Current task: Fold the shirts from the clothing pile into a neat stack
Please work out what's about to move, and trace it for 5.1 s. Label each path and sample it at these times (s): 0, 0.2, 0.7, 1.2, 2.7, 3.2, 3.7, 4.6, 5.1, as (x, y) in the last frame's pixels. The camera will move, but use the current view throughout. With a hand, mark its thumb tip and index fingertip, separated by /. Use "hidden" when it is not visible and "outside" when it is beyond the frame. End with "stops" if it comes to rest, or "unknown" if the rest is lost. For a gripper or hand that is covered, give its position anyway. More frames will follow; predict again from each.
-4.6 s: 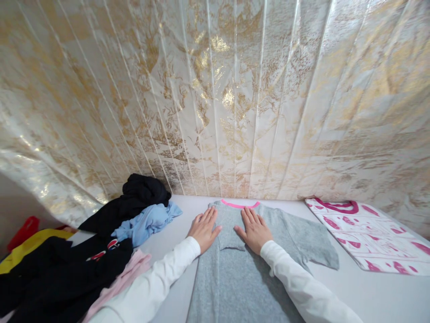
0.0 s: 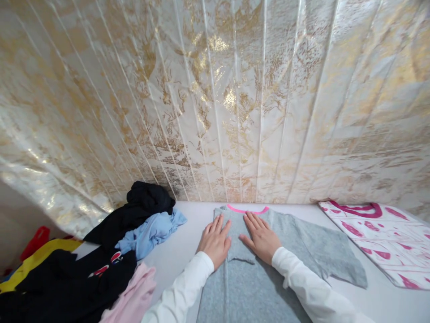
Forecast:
gray T-shirt with pink collar: (250, 274) (250, 274) (250, 274) (258, 264) (251, 274) (249, 283) (248, 280) (246, 266) (249, 267)
left hand: (228, 237)/(230, 221) (227, 237)/(229, 221) (239, 244)/(244, 230) (246, 225)/(250, 226) (239, 230)/(243, 228) (237, 223)/(242, 218) (230, 228)/(235, 225) (242, 228)/(234, 216) (237, 221)/(231, 213)
right hand: (238, 235)/(243, 216) (254, 233)/(255, 216) (320, 235)/(314, 222) (328, 235)/(326, 224) unknown

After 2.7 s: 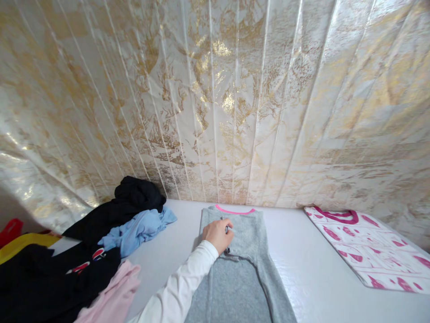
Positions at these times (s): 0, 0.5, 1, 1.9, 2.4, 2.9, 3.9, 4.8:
gray T-shirt with pink collar: (236, 274) (235, 283) (233, 280) (232, 266) (235, 267) (235, 266) (239, 273) (235, 260)
left hand: (228, 232)/(232, 230) (227, 224)/(232, 220) (220, 229)/(225, 226) (231, 230)/(224, 218) (226, 223)/(222, 214) (217, 213)/(216, 211) (225, 236)/(219, 225) (209, 211)/(215, 207)

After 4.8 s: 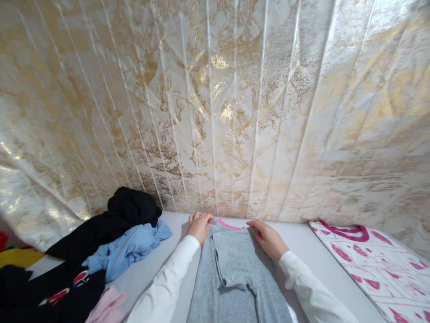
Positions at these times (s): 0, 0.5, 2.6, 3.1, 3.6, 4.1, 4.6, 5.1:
gray T-shirt with pink collar: (235, 287) (237, 288) (243, 300) (247, 297) (244, 301) stops
left hand: (207, 225)/(213, 221) (209, 224)/(211, 226) (271, 227)/(267, 224) (275, 229)/(273, 225) (264, 273)/(268, 247) (251, 284)/(266, 269) (219, 290)/(224, 262) (225, 315)/(225, 272)
right hand: (259, 233)/(247, 225) (265, 228)/(258, 229) unknown

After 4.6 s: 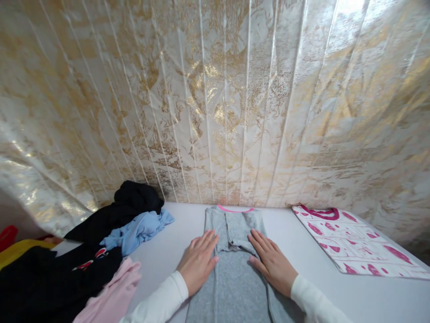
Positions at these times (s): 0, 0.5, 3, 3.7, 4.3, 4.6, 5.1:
gray T-shirt with pink collar: (235, 271) (235, 271) (238, 270) (238, 262) (234, 261) stops
left hand: (215, 257)/(219, 237) (220, 273)/(220, 244) (248, 243)/(259, 240) (240, 212)/(236, 212) (213, 213)/(217, 207) (216, 212)/(219, 211) (221, 214)/(222, 209)
right hand: (250, 258)/(249, 237) (232, 242)/(233, 226) unknown

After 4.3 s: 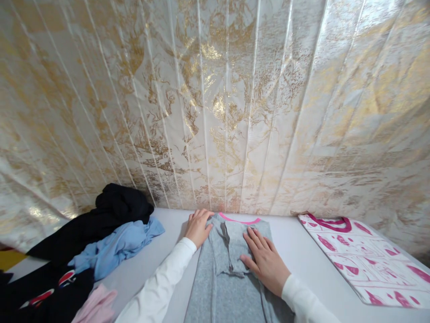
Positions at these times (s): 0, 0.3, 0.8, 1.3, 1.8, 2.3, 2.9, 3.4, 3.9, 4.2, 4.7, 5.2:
gray T-shirt with pink collar: (234, 285) (234, 285) (231, 288) (235, 287) (235, 285) (242, 287) (243, 288) (242, 289) (239, 286) (239, 287) (236, 298) (236, 298)
left hand: (209, 224)/(215, 217) (213, 223)/(217, 221) (219, 226)/(220, 220) (224, 241)/(233, 237) (228, 247)/(240, 241) (242, 253)/(244, 250) (250, 269)/(244, 261) (236, 264)/(236, 260) (229, 243)/(225, 228) (226, 228)/(227, 226) (238, 255)/(243, 241) (229, 270)/(232, 244)
right hand: (242, 255)/(243, 235) (240, 230)/(232, 219) (236, 222)/(234, 224) (250, 227)/(236, 220) (248, 230)/(239, 226) (273, 226)/(279, 230) (271, 224)/(277, 227) (260, 224)/(261, 222) (250, 242)/(249, 225) (244, 245)/(250, 224) (245, 249)/(246, 230) (243, 271)/(247, 244)

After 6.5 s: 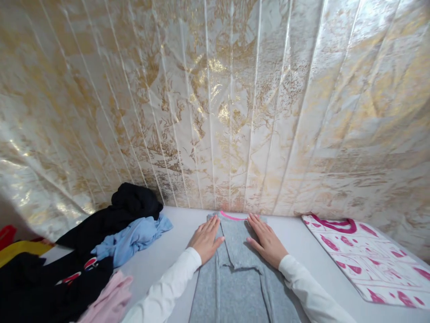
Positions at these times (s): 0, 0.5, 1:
left hand: (224, 238)/(221, 221) (227, 262)/(229, 238) (259, 297)/(267, 273)
right hand: (249, 239)/(248, 220) (254, 277)/(247, 246) outside

